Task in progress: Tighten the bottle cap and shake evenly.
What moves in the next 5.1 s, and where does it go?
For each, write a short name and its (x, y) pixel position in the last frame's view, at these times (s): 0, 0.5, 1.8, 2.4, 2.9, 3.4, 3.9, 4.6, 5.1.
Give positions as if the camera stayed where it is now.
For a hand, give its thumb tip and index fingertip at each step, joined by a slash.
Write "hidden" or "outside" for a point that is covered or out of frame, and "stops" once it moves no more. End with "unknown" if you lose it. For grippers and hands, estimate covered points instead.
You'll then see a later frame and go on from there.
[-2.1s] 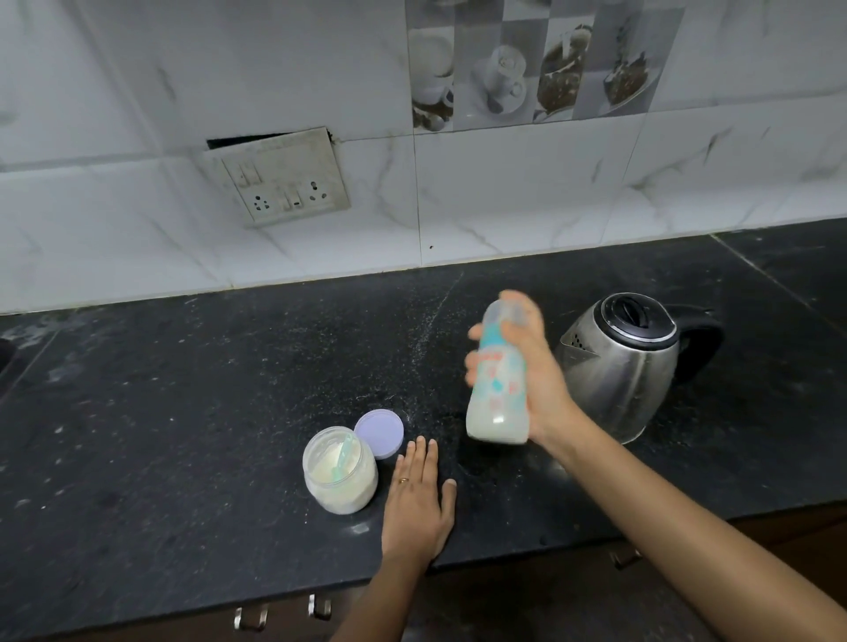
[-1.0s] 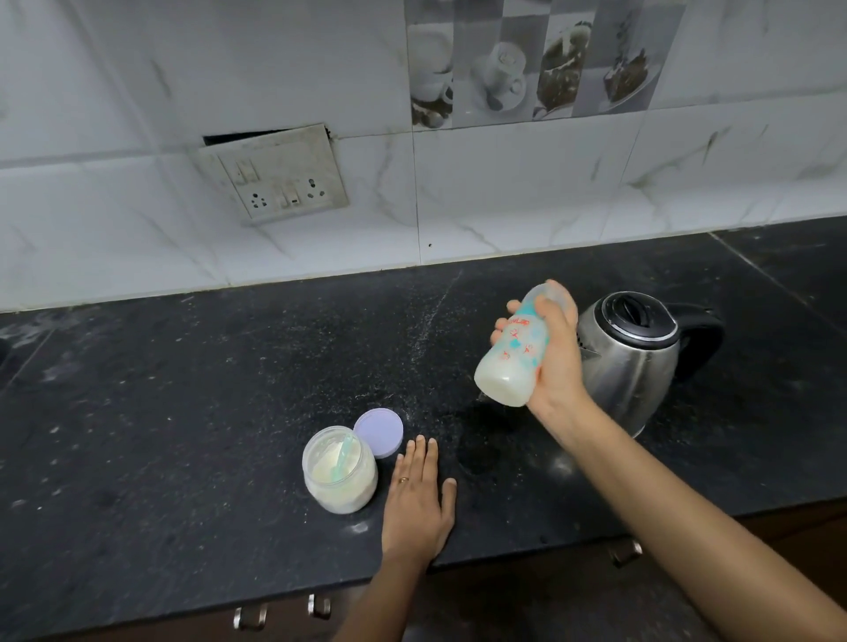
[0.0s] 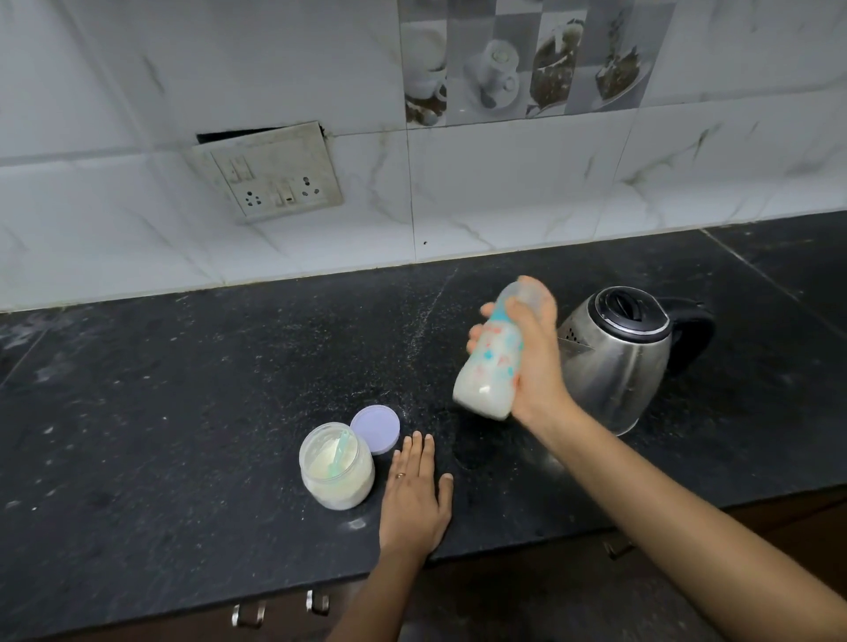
baby bottle with teal collar: (496, 355) (493, 370) (512, 340) (493, 386) (489, 446) (505, 384) (486, 438) (495, 373) (500, 382)
right hand: (501, 306)/(507, 286) (489, 322)/(500, 295) (514, 296)/(532, 283) (491, 336)/(500, 316) (473, 401)/(482, 369) (500, 343)/(520, 327) (459, 394)/(466, 360) (499, 319)/(484, 340) (495, 333)/(476, 348)

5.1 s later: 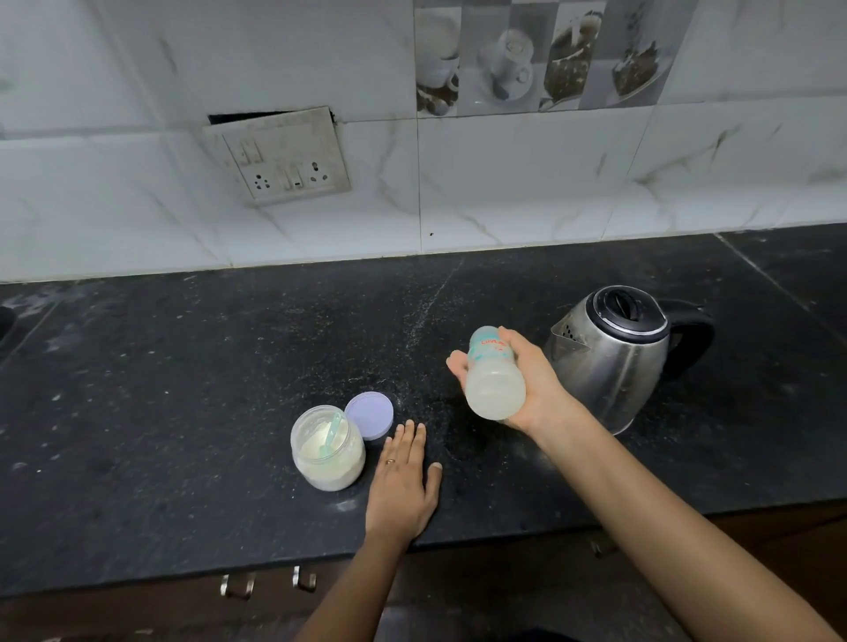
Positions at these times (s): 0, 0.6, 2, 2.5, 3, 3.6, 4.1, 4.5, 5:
baby bottle with teal collar: (492, 375) (501, 359) (465, 397) (476, 359) (493, 320) (501, 307) (445, 366) (472, 317) (439, 361)
right hand: (490, 325)/(471, 340) (500, 299)/(469, 318) (445, 351)/(434, 352) (477, 317)/(459, 297) (496, 287)/(497, 279) (497, 287)/(525, 253) (431, 350)/(444, 291) (472, 289)/(501, 260) (433, 335)/(450, 284)

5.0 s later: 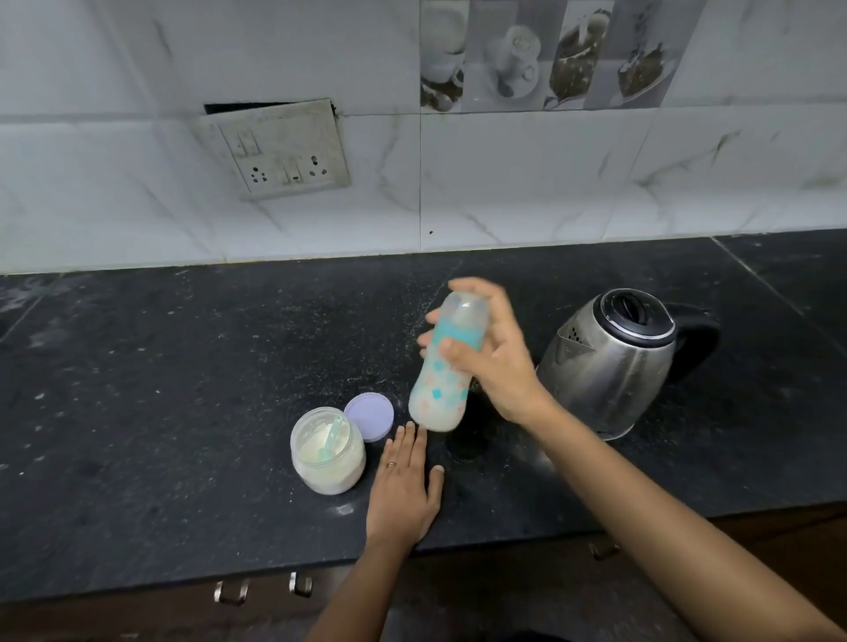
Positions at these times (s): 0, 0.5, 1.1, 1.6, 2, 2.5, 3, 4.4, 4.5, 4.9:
baby bottle with teal collar: (449, 364) (454, 351) (470, 327) (478, 330) (479, 342) (473, 345) (496, 315) (468, 357) (479, 335) (506, 321)
right hand: (443, 337)/(460, 284) (451, 320)/(468, 269) (463, 293)/(472, 240) (490, 288)/(500, 253) (475, 308)/(483, 261) (470, 309)/(485, 263) (500, 285)/(521, 247) (456, 331)/(468, 280) (476, 303)/(492, 260) (523, 291)/(538, 270)

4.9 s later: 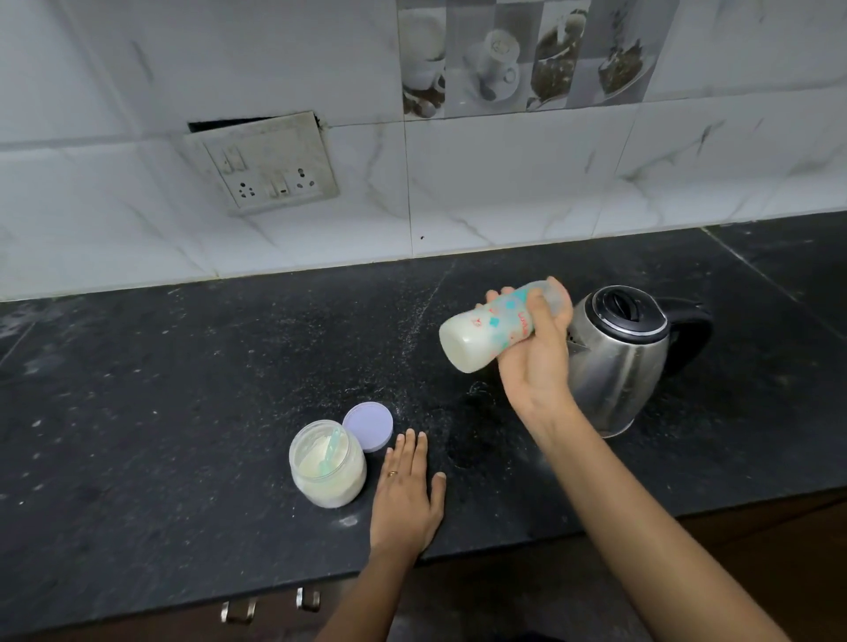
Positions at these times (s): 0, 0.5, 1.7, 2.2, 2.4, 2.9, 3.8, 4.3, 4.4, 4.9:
baby bottle with teal collar: (498, 326) (469, 368) (483, 364) (462, 377) (489, 335) (474, 375) (462, 398) (468, 374) (461, 391) (468, 371)
right hand: (513, 295)/(527, 273) (464, 337)/(472, 294) (481, 328)/(489, 288) (463, 338)/(470, 301) (500, 307)/(513, 283) (466, 343)/(470, 299) (453, 369)/(455, 322) (476, 326)/(479, 298) (456, 344)/(454, 318) (479, 348)/(465, 355)

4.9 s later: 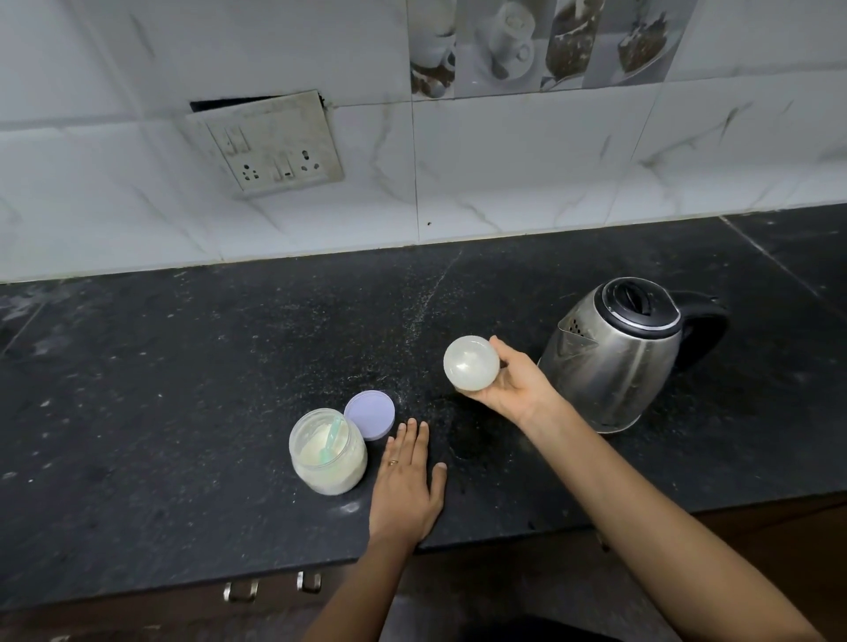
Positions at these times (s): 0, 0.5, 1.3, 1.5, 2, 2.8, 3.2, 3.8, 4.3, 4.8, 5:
baby bottle with teal collar: (471, 363) (477, 354) (503, 367) (495, 361) (489, 377) (493, 369) (490, 382) (510, 392) (492, 356) (502, 366) (505, 353)
right hand: (483, 339)/(469, 346) (480, 327)/(468, 331) (505, 329)/(470, 314) (506, 332)/(469, 318) (486, 350)/(467, 310) (481, 346)/(468, 317) (474, 355)/(460, 315) (488, 362)/(468, 316) (496, 326)/(463, 314) (494, 335)/(465, 316) (501, 331)/(480, 313)

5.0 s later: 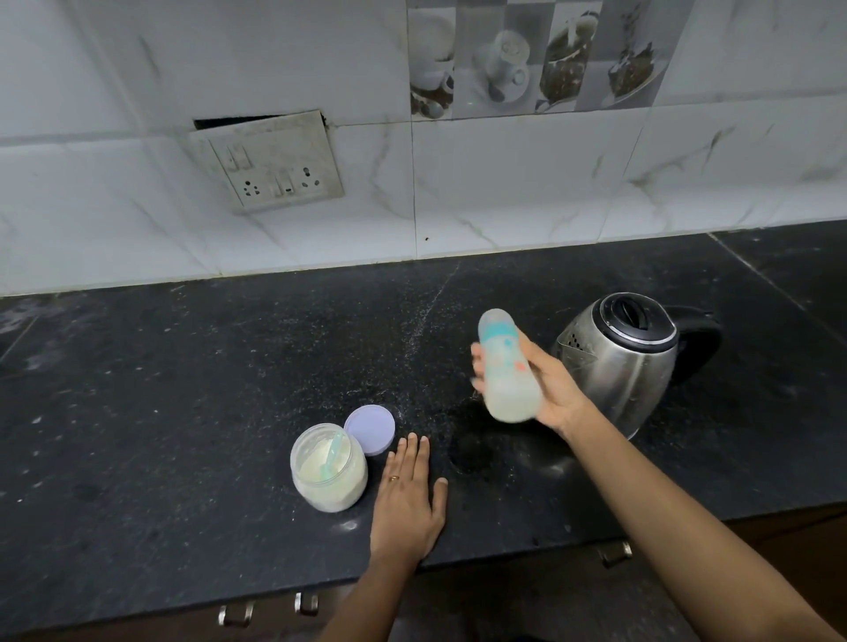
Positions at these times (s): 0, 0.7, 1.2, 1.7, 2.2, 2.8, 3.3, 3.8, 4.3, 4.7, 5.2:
baby bottle with teal collar: (506, 367) (488, 374) (505, 372) (510, 364) (506, 387) (508, 360) (502, 366) (493, 354) (498, 351) (509, 362) (492, 368)
right hand: (502, 344)/(479, 326) (495, 364)/(465, 329) (491, 340)/(470, 297) (503, 346)/(475, 297) (498, 369)/(467, 310) (505, 341)/(470, 308) (497, 343)/(470, 323) (501, 344)/(480, 309) (501, 345)/(470, 305) (505, 346)/(480, 303) (495, 340)/(467, 305)

